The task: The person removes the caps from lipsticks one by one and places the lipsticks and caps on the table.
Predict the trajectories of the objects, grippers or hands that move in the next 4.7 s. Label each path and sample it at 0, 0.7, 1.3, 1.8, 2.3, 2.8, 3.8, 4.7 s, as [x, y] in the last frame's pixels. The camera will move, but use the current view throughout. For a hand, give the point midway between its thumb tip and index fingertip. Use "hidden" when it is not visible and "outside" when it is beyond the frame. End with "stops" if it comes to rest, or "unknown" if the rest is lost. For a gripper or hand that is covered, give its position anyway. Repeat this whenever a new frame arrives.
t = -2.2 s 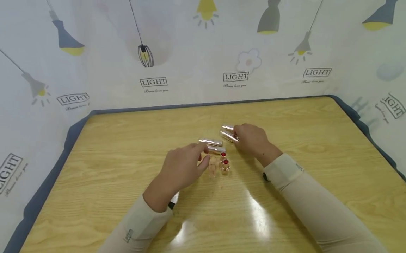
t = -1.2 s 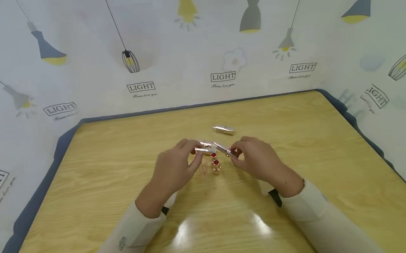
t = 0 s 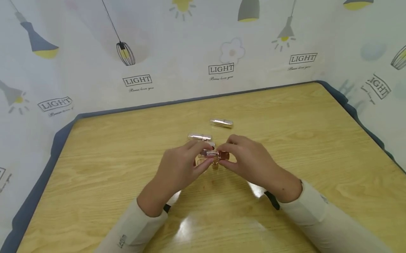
gold lipstick with red tip: [218, 155] [220, 156] [221, 155] [224, 156] [225, 155] [225, 155] [224, 157] [227, 154]
right hand: [219, 158] [223, 160] [224, 158] [227, 159] [228, 158] [226, 159] [225, 162] [228, 158]

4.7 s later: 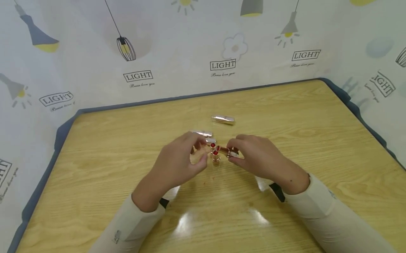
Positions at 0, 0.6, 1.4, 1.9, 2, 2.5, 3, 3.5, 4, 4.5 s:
gold lipstick with red tip: [228, 151] [227, 151] [227, 149] [227, 150] [226, 150] [226, 151] [220, 164] [222, 167] stops
clear lipstick cap: [205, 149] [204, 155] [204, 164] [204, 166] [204, 167] [204, 167] [203, 169] [203, 170] [206, 171] [207, 171]
left hand: [207, 148] [203, 156] [206, 163] [208, 166] [208, 166] [207, 166] [206, 167] [208, 165] stops
right hand: [228, 155] [228, 156] [228, 155] [228, 156] [228, 156] [227, 157] [221, 167] [223, 169] stops

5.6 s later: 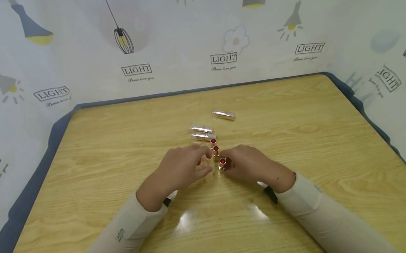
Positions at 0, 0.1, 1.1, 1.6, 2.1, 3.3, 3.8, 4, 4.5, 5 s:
silver lipstick: [204, 137] [204, 137] [204, 137] [204, 137] [204, 137] [204, 139] [199, 126] [201, 121] [218, 136] [222, 141]
clear lipstick cap: [195, 136] [195, 136] [195, 136] [195, 136] [195, 136] [196, 139] [191, 127] [192, 124] [208, 137] [211, 141]
left hand: [211, 163] [211, 161] [208, 154] [195, 138] [197, 136] [197, 140] [192, 129] [192, 127] [208, 138] [212, 141]
right hand: [223, 167] [223, 166] [230, 165] [234, 162] [235, 161] [231, 164] [230, 154] [225, 140] [223, 137] [224, 141]

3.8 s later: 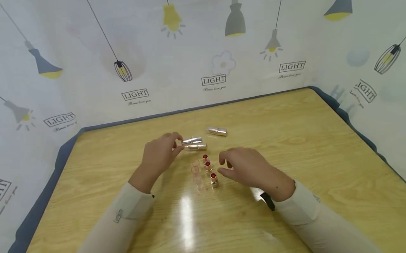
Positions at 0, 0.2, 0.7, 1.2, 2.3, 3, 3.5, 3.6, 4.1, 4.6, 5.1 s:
silver lipstick: [193, 141] [193, 137] [209, 150] [212, 154] [208, 160] [207, 160] [206, 162] [207, 164] stops
clear lipstick cap: [185, 142] [185, 139] [199, 151] [202, 155] [199, 162] [197, 161] [196, 163] [197, 164] stops
left hand: [185, 144] [185, 143] [198, 152] [201, 155] [201, 162] [199, 161] [199, 163] [200, 164] stops
right hand: [220, 167] [214, 154] [211, 151] [213, 154] [210, 160] [209, 161] [209, 163] [210, 165] stops

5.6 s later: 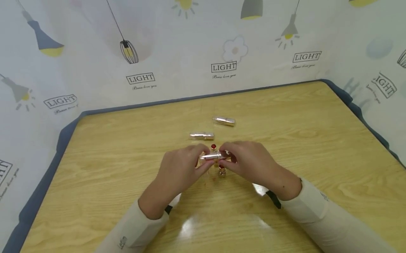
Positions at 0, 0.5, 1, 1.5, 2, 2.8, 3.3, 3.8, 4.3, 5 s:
left hand: [211, 157] [211, 157] [211, 158] [211, 158] [211, 158] [208, 159] [208, 159] [208, 160] [208, 161] [202, 154]

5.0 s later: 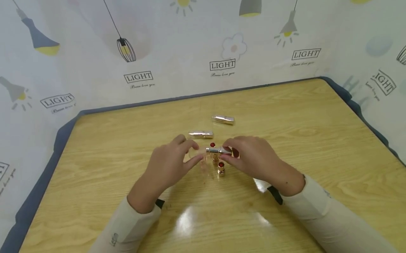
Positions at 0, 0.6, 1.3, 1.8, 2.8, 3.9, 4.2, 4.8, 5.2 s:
silver lipstick: [218, 150] [220, 143] [220, 142] [221, 142] [219, 144] [218, 148] stops
clear lipstick cap: [199, 153] [200, 148] [202, 151] [205, 157] [202, 168] [201, 174] [201, 175] stops
left hand: [201, 153] [203, 145] [203, 152] [207, 156] [205, 167] [203, 173] [204, 175] stops
right hand: [224, 156] [224, 145] [223, 146] [223, 146] [222, 149] [221, 152] [221, 153] stops

